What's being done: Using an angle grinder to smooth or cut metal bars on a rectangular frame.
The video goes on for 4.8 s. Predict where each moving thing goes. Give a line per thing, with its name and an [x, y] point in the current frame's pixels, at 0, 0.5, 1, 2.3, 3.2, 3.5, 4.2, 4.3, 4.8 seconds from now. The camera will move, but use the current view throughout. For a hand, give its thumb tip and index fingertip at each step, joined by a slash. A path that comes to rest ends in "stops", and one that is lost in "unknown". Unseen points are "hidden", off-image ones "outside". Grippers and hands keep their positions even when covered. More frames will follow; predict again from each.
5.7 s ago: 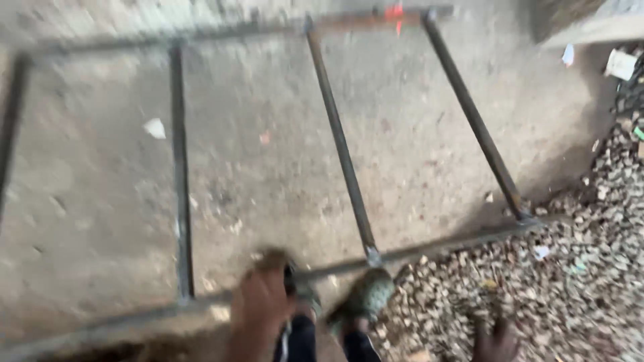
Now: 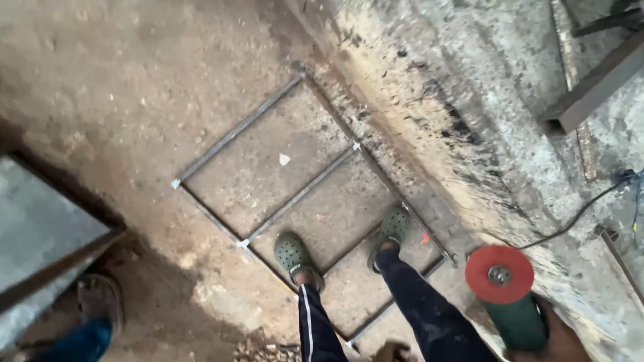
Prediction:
green angle grinder with red disc: [513, 312] [444, 242] [386, 201] [388, 173] [390, 173] [389, 173] [393, 168] stops
right hand: [515, 349]/[528, 301] [433, 282]/[442, 235] [386, 187]/[374, 196] [386, 167]/[381, 161] [385, 166]/[381, 160] [384, 165]/[379, 160] [386, 161]/[388, 159] [385, 163]/[388, 160] [383, 167]/[389, 161]

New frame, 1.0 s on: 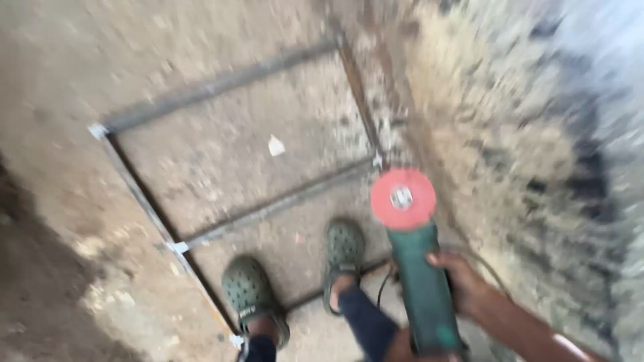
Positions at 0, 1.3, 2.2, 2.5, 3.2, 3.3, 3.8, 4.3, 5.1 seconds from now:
green angle grinder with red disc: [421, 269] [413, 214] [415, 215] [412, 214] [418, 209] [420, 210] [419, 209] [425, 205] [426, 203]
left hand: [439, 352]/[439, 326] [393, 256]/[399, 259] [391, 264]/[395, 254] [391, 267]/[396, 256] [374, 266]/[379, 250] [349, 215]/[351, 210] [241, 118]/[211, 86] [237, 119]/[210, 85] [233, 119]/[211, 85]
right hand: [433, 251]/[399, 251] [416, 207]/[408, 196] [416, 207]/[409, 195] [413, 203]/[405, 193] [413, 197]/[413, 194] [410, 200]/[412, 195] [405, 203]/[412, 197] [410, 195]/[416, 187] [411, 194]/[415, 188]

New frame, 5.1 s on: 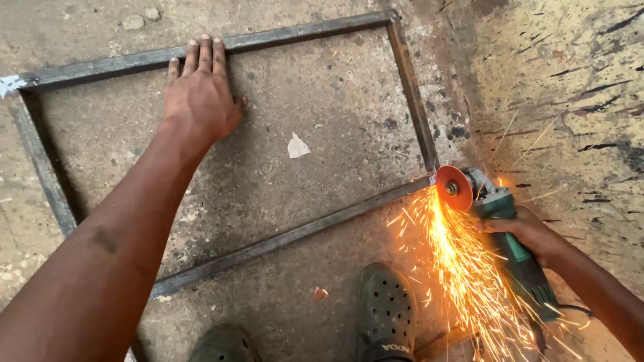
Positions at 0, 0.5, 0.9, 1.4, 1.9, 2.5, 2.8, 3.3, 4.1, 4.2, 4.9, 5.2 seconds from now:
green angle grinder with red disc: [505, 239] [507, 242] [516, 232] [511, 221] [507, 223] [508, 230] [507, 233] [505, 232] [500, 230] [500, 230] [502, 224] [502, 223]
left hand: [240, 92]/[216, 36] [223, 95]/[216, 36] [219, 82]/[210, 32] [206, 77]/[215, 39] [268, 116]/[247, 67] [342, 229]/[345, 179] [329, 231]/[346, 214] [329, 232]/[343, 210] [330, 228]/[340, 204] [330, 228]/[340, 203] [319, 232]/[341, 205] [326, 228]/[342, 206]
right hand: [482, 227]/[482, 220] [486, 228]/[483, 221] [494, 223]/[491, 212] [482, 208]/[483, 203] [479, 213]/[476, 208] [483, 217]/[481, 212] [484, 223]/[482, 219] [480, 221]/[478, 216] [476, 219]/[474, 224] [476, 220]/[475, 217] [480, 217]/[480, 209] [480, 216]/[480, 208]

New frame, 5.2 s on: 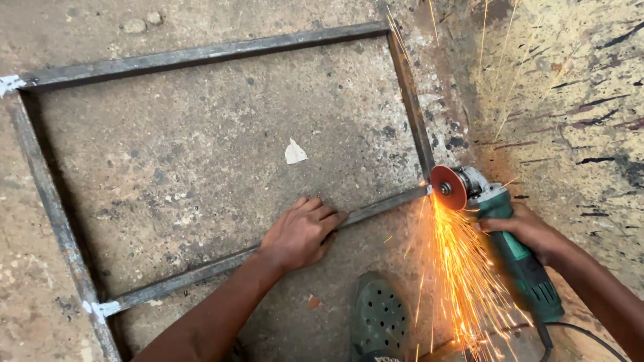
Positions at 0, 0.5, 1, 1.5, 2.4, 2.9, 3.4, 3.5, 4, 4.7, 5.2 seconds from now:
green angle grinder with red disc: [504, 235] [503, 240] [512, 235] [508, 250] [505, 245] [500, 236] [543, 282] [561, 314] outside [556, 278] [515, 263]
left hand: [328, 236]/[345, 214] [333, 237]/[344, 213] [322, 241]/[341, 217] [319, 239]/[340, 212] [321, 238]/[342, 213] [322, 238]/[341, 211] [324, 243]/[339, 217] [332, 240]/[342, 216] outside outside/[608, 348] [559, 324]/[497, 246]
right hand: [482, 228]/[482, 220] [483, 228]/[482, 228] [494, 221]/[494, 208] [487, 238]/[487, 232] [484, 235]/[483, 223] [480, 225]/[480, 214] [522, 269]/[515, 267] [537, 303]/[530, 296] outside/[578, 346] [543, 261]/[529, 246] [503, 259]/[490, 237]

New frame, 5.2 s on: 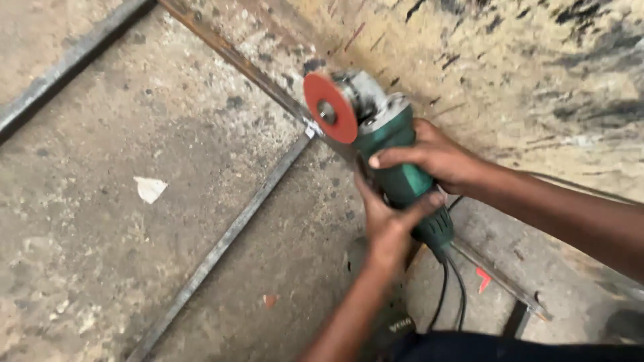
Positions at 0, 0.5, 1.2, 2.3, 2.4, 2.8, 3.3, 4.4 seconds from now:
green angle grinder with red disc: [394, 159] [378, 165] [399, 187] [400, 171] [396, 169] [368, 160] [472, 193] [511, 242]
left hand: [441, 199]/[375, 152] [419, 212]/[381, 152] [440, 236]/[404, 181] [402, 264]/[422, 222] [408, 261]/[361, 212] [407, 246]/[402, 231] [269, 199]/[269, 147] [277, 185]/[267, 150]
right hand: [380, 163]/[373, 143] [434, 204]/[431, 167] [451, 213]/[429, 181] [399, 151]/[379, 154] [395, 145]/[372, 150] [359, 140]/[342, 142] [449, 188]/[439, 172] [479, 235]/[461, 221]

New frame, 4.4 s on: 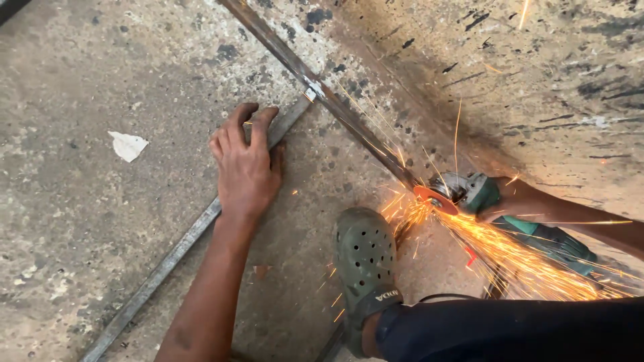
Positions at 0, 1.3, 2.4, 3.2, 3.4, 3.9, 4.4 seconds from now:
green angle grinder with red disc: [515, 221] [514, 217] [536, 238] [532, 240] [530, 240] [526, 236] [526, 233]
left hand: [280, 150]/[272, 110] [259, 161]/[270, 113] stops
right hand: [484, 213]/[465, 199] [481, 223]/[479, 201] [503, 242]/[503, 222] [503, 239]/[499, 222] [499, 241]/[498, 224] [501, 238]/[495, 220] [494, 236]/[494, 215]

